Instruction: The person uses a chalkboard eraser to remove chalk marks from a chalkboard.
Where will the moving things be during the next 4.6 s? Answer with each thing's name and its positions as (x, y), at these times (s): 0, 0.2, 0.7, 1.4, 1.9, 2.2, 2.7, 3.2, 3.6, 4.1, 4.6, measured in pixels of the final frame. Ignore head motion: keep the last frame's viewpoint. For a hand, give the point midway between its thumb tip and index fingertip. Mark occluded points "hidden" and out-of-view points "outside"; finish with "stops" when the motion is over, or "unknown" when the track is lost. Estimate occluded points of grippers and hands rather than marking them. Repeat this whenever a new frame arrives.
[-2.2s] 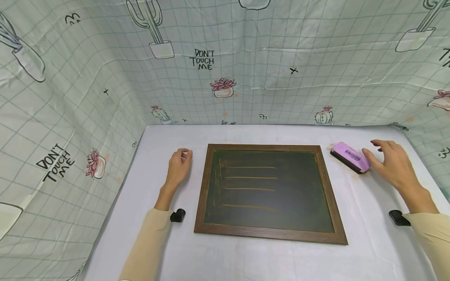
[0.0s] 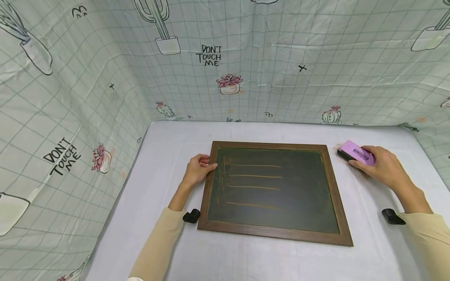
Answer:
purple chalkboard eraser: (356, 155) (356, 154) (350, 150) (336, 152) (324, 154) (315, 157) (304, 160) (300, 163) (295, 162) (290, 161) (283, 161)
right hand: (355, 155) (354, 154) (348, 152) (335, 153) (322, 156) (313, 157) (301, 161) (296, 163) (293, 163) (287, 162) (280, 162)

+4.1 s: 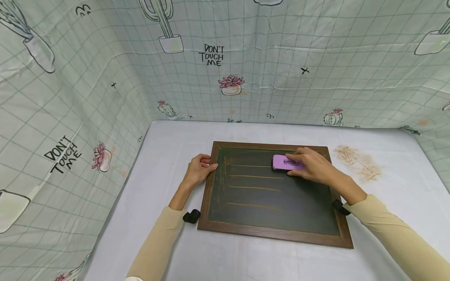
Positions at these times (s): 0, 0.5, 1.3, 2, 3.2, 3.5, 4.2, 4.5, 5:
purple chalkboard eraser: (291, 163) (284, 163) (271, 162) (259, 162) (242, 161) (245, 161) (258, 161) (263, 162) (272, 162)
right hand: (288, 164) (281, 163) (268, 163) (257, 162) (241, 163) (244, 163) (257, 163) (262, 163) (271, 164)

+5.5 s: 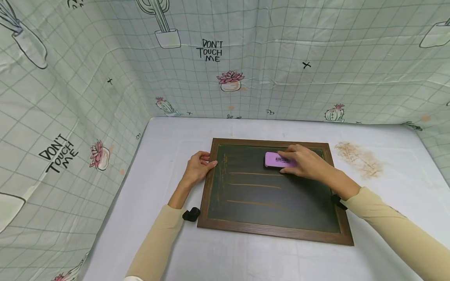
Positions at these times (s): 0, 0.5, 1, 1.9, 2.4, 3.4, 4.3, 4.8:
purple chalkboard eraser: (282, 161) (292, 162) (296, 163) (305, 172) (302, 172) (288, 170) (273, 169) (262, 169)
right hand: (281, 162) (291, 163) (295, 164) (303, 174) (299, 174) (285, 172) (271, 171) (260, 170)

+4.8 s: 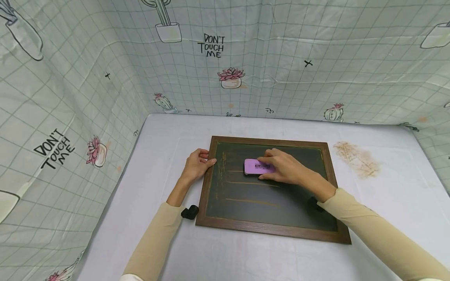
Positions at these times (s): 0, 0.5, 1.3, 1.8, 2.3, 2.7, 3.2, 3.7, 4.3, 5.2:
purple chalkboard eraser: (262, 167) (251, 167) (241, 166) (250, 167) (261, 167) (269, 168) (280, 170) (292, 172) (300, 173) (302, 185)
right hand: (260, 169) (249, 169) (240, 169) (248, 169) (259, 170) (268, 171) (279, 172) (290, 174) (298, 175) (300, 187)

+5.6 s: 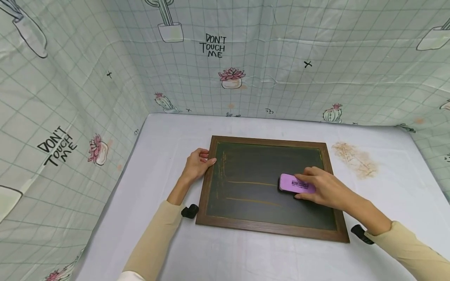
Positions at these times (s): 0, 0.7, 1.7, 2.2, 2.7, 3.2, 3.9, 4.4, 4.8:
purple chalkboard eraser: (298, 184) (289, 183) (274, 180) (264, 179) (253, 178) (242, 178) (242, 179) (254, 179) (263, 181)
right hand: (296, 187) (286, 184) (271, 182) (261, 181) (250, 180) (240, 180) (241, 181) (252, 182) (261, 183)

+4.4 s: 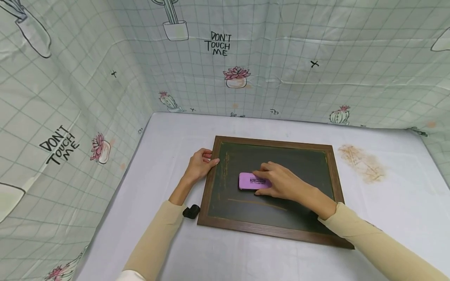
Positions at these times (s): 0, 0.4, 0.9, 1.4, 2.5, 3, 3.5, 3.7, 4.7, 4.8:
purple chalkboard eraser: (257, 181) (267, 183) (278, 184) (290, 186) (305, 197) (308, 206) (306, 206) (302, 205) (287, 202) (285, 202)
right hand: (255, 183) (265, 184) (276, 186) (287, 188) (303, 197) (305, 207) (301, 207) (298, 207) (285, 203) (282, 203)

